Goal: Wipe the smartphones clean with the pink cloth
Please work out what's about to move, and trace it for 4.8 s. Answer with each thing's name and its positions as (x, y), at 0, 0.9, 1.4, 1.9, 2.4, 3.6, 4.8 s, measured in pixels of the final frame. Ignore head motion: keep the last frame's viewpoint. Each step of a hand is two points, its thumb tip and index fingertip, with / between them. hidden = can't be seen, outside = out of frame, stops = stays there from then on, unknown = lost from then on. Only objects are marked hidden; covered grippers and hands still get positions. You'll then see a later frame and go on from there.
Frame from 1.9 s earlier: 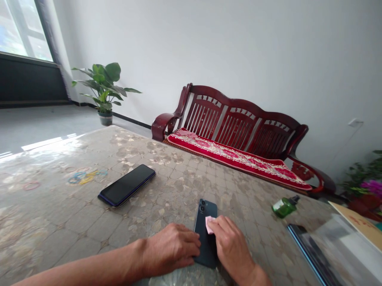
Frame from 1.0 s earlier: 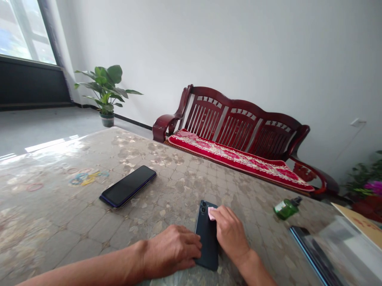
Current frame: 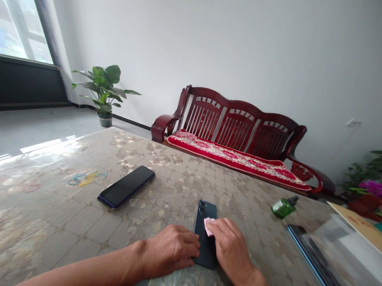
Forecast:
dark teal smartphone: (205, 235) (205, 234) (206, 235) (206, 235) (206, 235) (210, 231) (221, 220)
small pink cloth: (208, 226) (208, 210) (207, 220) (206, 223) (206, 223) (214, 223) (230, 212)
left hand: (196, 267)/(200, 264) (196, 267)/(200, 264) (197, 267)/(200, 265) (196, 267)/(200, 265) (195, 266)/(200, 263) (206, 271)/(200, 248) (208, 220)/(215, 201)
right hand: (217, 230)/(205, 227) (216, 214)/(205, 212) (215, 223)/(203, 221) (213, 226)/(202, 225) (212, 227)/(202, 226) (223, 227)/(210, 223) (237, 217)/(228, 210)

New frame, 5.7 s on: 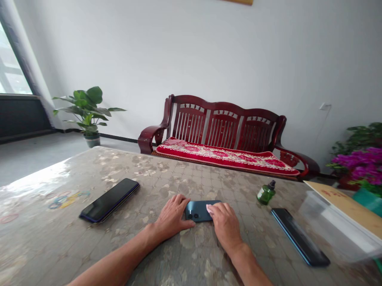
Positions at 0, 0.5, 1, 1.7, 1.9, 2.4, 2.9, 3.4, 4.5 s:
small pink cloth: (209, 209) (211, 208) (212, 207) (204, 210) (213, 206) (203, 207) (192, 210) (206, 217) (217, 210)
right hand: (212, 211)/(206, 209) (216, 210)/(207, 208) (215, 209)/(207, 207) (211, 212)/(200, 210) (218, 209)/(209, 206) (208, 209)/(199, 209) (197, 212)/(190, 215) (214, 221)/(202, 217) (223, 214)/(213, 210)

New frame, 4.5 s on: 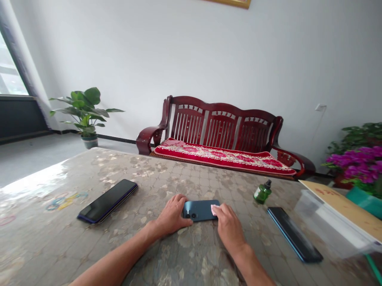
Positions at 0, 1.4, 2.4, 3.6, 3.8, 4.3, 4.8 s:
dark teal smartphone: (201, 210) (203, 215) (202, 220) (286, 223) (285, 223) (283, 219) (294, 231)
left hand: (188, 222)/(189, 206) (193, 211)/(193, 212) (185, 216)/(194, 215) (183, 216)/(190, 214) (184, 216)/(190, 216) (185, 216)/(188, 220) (180, 214)/(187, 208)
right hand: (220, 213)/(210, 210) (218, 210)/(208, 204) (198, 254)/(201, 203) (283, 229)/(293, 213) (281, 228)/(291, 213) (275, 217)/(282, 206) (214, 213)/(216, 196)

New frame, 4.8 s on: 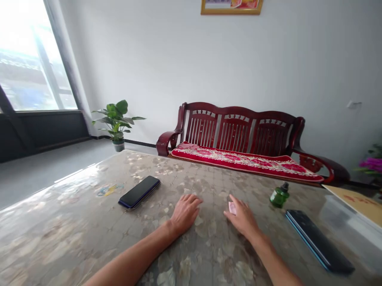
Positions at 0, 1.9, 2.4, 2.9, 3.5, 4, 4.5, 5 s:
black smartphone with indigo edges: (140, 191) (142, 191) (142, 192) (142, 192) (144, 192) (145, 192) (145, 192) (173, 193)
left hand: (197, 209)/(202, 205) (147, 188)/(145, 184) (146, 189)/(144, 185) (145, 188)/(143, 184) (144, 196)/(142, 184) (147, 196)/(144, 179) (148, 196)/(143, 180) (174, 198)/(171, 178)

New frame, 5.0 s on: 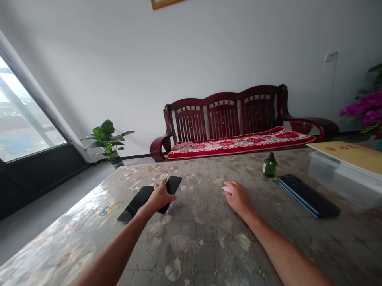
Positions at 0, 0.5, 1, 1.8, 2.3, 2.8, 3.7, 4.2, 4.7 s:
small pink cloth: (227, 189) (228, 186) (228, 185) (228, 185) (229, 186) (217, 191) (214, 189) (212, 192) (216, 192)
black smartphone with indigo edges: (168, 193) (202, 197) (207, 198) (210, 201) (209, 204) stops
left hand: (172, 197)/(166, 180) (204, 206)/(196, 182) (211, 206)/(204, 189) (215, 203)/(207, 188) (208, 200)/(211, 196) (213, 194)/(217, 191) (209, 202)/(214, 191) (212, 192)/(213, 193) (203, 211)/(208, 205)
right hand: (229, 191)/(224, 184) (228, 186)/(225, 182) (227, 184)/(225, 184) (227, 184)/(226, 184) (226, 185)/(227, 182) (215, 191)/(216, 193) (216, 190)/(217, 187) (213, 193)/(213, 186) (216, 191)/(215, 192)

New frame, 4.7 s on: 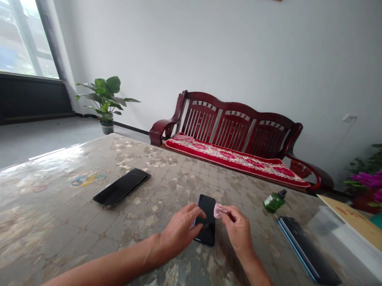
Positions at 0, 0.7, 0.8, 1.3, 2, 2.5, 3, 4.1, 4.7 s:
small pink cloth: (219, 211) (205, 215) (206, 209) (203, 211) (207, 196) (208, 198) (207, 210) (207, 212) (204, 209)
left hand: (198, 226)/(205, 221) (200, 242)/(205, 245) (199, 243)/(206, 245) (201, 243)/(204, 244) (200, 244)/(205, 243) (199, 244)/(205, 242) (199, 244)/(204, 244) (201, 243)/(204, 244) (200, 243)/(207, 242)
right hand: (220, 210)/(217, 209) (211, 214)/(203, 215) (211, 208)/(204, 209) (207, 210)/(201, 211) (210, 196)/(205, 199) (212, 199)/(207, 203) (212, 210)/(204, 211) (212, 211)/(205, 213) (210, 210)/(204, 213)

